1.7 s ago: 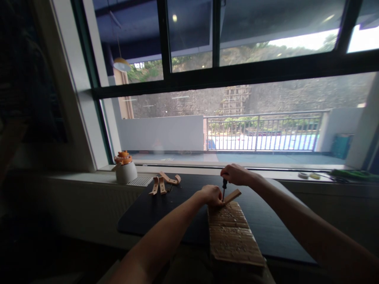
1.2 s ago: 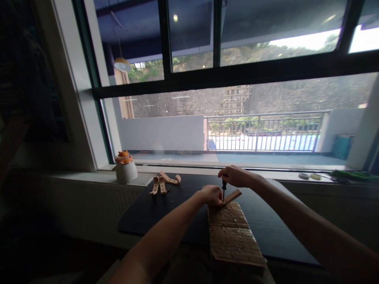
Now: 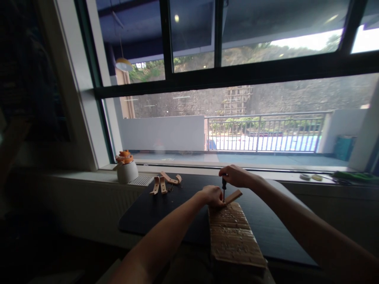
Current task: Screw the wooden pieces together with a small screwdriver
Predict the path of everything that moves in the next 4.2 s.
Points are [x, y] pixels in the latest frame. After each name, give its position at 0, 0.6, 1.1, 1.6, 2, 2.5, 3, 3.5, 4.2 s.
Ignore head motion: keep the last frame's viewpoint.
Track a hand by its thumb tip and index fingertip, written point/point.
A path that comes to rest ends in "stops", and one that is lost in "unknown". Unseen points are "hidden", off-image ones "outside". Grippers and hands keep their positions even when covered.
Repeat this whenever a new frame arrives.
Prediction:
left hand: [227, 206]/[221, 205] [227, 206]/[221, 205] [226, 206]/[221, 205] [227, 206]/[221, 205] [226, 206]/[221, 204] [227, 206]/[221, 205] [226, 206]/[221, 205] [224, 202]/[223, 196] [220, 177]/[222, 173]
right hand: [219, 180]/[219, 176] [219, 180]/[219, 177] [219, 180]/[219, 177] [218, 180]/[217, 176] [217, 180]/[217, 177] [219, 181]/[219, 177] [219, 180]/[219, 177] [221, 177]/[221, 175] [220, 172]/[223, 173]

